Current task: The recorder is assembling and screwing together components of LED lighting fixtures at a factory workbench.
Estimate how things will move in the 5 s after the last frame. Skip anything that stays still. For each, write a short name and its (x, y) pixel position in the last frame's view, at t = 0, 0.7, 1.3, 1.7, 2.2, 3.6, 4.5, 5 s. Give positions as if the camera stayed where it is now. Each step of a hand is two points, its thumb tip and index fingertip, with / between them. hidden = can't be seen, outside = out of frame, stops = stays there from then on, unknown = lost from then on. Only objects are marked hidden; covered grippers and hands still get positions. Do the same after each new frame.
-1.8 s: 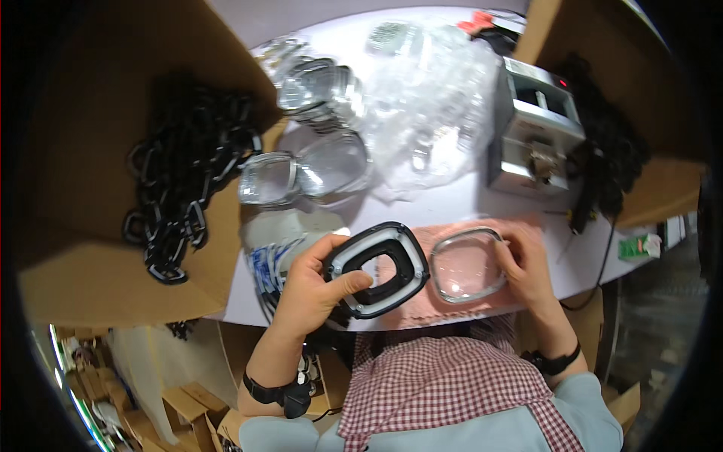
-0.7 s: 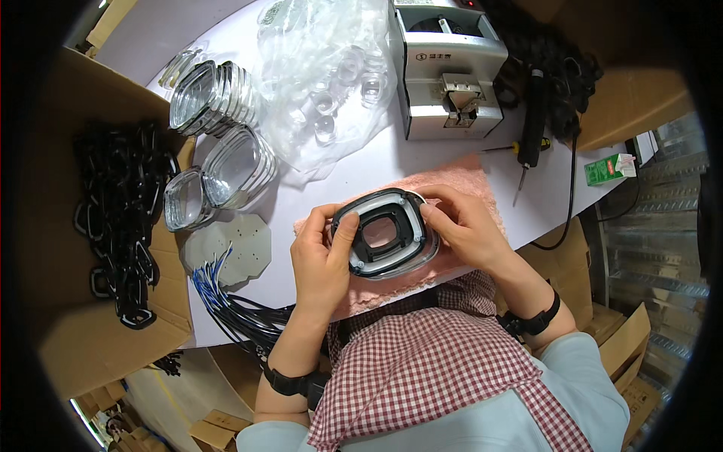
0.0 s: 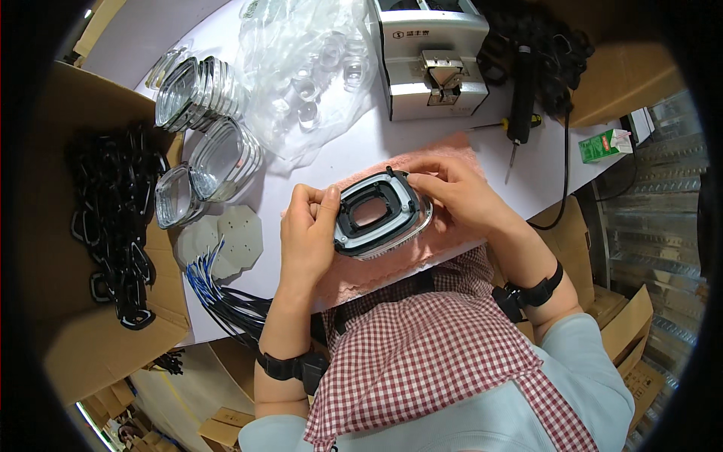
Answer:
black lamp frame with white ring: (374, 212) (379, 221) (377, 225) (379, 220) (392, 218) stops
clear lamp cover: (384, 223) (381, 225) (377, 222) (379, 220) (392, 218) stops
black electric screwdriver: (521, 97) (521, 97) (521, 97) (521, 97) (521, 97) (537, 16) (467, 75) (455, 63)
left hand: (333, 188)/(325, 208) (344, 212)/(327, 205) (348, 230)/(331, 213) (355, 233)/(334, 206) (366, 238)/(335, 203) (403, 239)/(379, 192) stops
right hand: (410, 177)/(399, 175) (408, 200)/(401, 181) (411, 213)/(405, 185) (407, 214)/(413, 194) (527, 97)/(548, 87) (566, 16)/outside (524, 87)/(498, 27) (498, 88)/(486, 41)

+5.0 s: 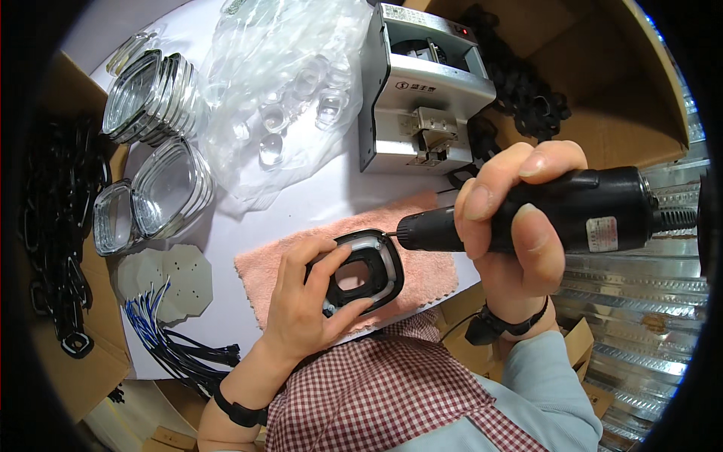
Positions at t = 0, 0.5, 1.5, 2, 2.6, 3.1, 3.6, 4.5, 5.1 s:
black electric screwdriver: (531, 216) (510, 192) (596, 151) (547, 318) (510, 337) (627, 189) (583, 157) (216, 396) (400, 431)
left hand: (362, 301)/(345, 251) (358, 296)/(347, 246) (357, 297)/(339, 249) (358, 295)/(342, 243) (362, 291)/(347, 244) (359, 298)/(339, 240) (332, 277)/(301, 262) (341, 276)/(309, 266) (332, 277)/(306, 255)
right hand: (536, 220)/(531, 150) (410, 205)/(424, 173) (538, 126)/(541, 65) (549, 296)/(547, 228) (447, 345)/(475, 317) (628, 137)/(633, 98) (535, 113)/(542, 69) (306, 319)/(291, 208) (399, 293)/(400, 176)

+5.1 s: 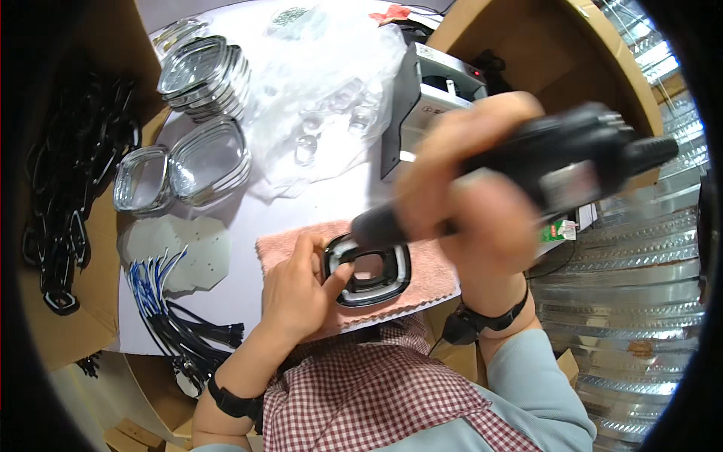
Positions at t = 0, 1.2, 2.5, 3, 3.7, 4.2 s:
black lamp frame with white ring: (368, 268) (376, 256) (377, 259) (377, 254) (399, 267) (399, 260)
clear lamp cover: (368, 268) (371, 260) (370, 263) (391, 257) (429, 276) (428, 269)
black electric screwdriver: (503, 181) (483, 327) (443, 370) (582, 268) (466, 226) (543, 323)
small yellow and black screwdriver: (481, 202) (481, 202) (481, 202) (481, 202) (514, 248) (532, 278)
left hand: (348, 268)/(324, 246) (358, 259)/(333, 248) (361, 264)/(336, 247) (340, 258)/(315, 223) (379, 254)/(376, 233) (365, 263)/(361, 241)
right hand: (461, 193)/(463, 132) (495, 379)/(526, 320) (399, 407)/(415, 394) (573, 273)/(573, 227) (466, 249)/(463, 220) (534, 322)/(540, 286)

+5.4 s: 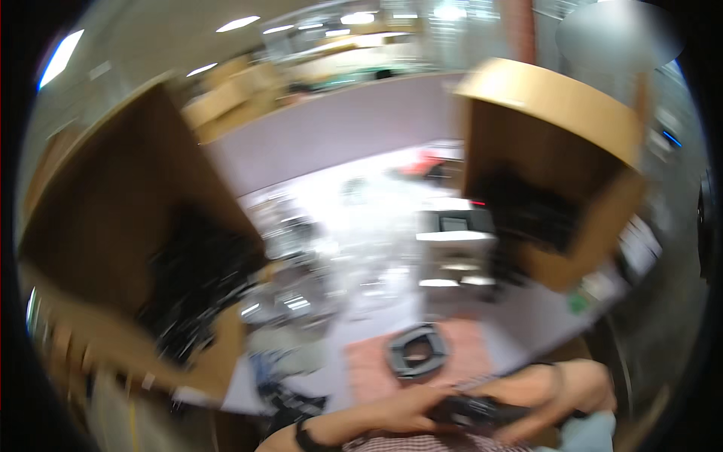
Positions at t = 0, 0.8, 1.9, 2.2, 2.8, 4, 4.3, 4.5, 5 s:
black electric screwdriver: (480, 414) (417, 377) (452, 389) (427, 439) (425, 441) (489, 347) (481, 354) stops
clear plastic bag of lenses: (367, 254) (367, 254) (367, 254) (367, 254) (367, 254) (367, 254) (390, 236) (404, 232) (400, 246)
left hand: (458, 428)/(467, 401) (441, 404)/(441, 376) (444, 430)/(444, 403) outside/(427, 439) outside/(430, 440) (374, 320)/(373, 312) (395, 283)/(386, 280) (409, 264)/(396, 257) (393, 196)/(381, 195)
right hand: (473, 428)/(441, 393) (297, 345)/(260, 361) (284, 282)/(254, 288) (529, 227)/(515, 213) (527, 265)/(516, 244) (477, 365)/(468, 346) (466, 375)/(462, 355) (469, 381)/(464, 363) (469, 374)/(463, 363)

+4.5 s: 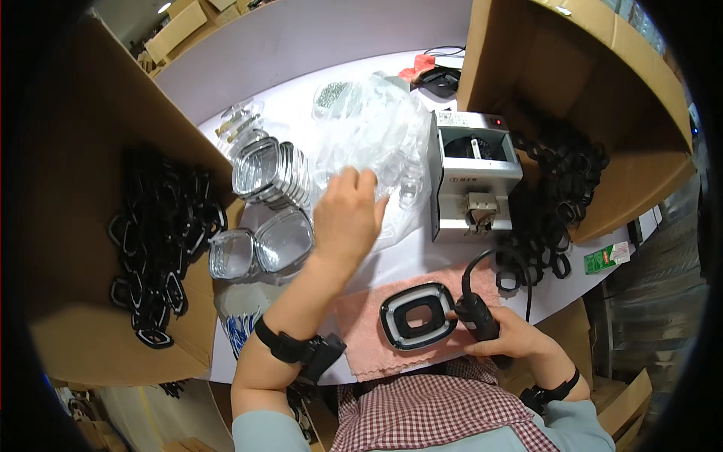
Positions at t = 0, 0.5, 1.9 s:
clear plastic bag of lenses: (375, 160) (369, 174) (373, 199)
left hand: (383, 201)/(365, 192) (357, 110)/(342, 111) (377, 184)/(375, 172)

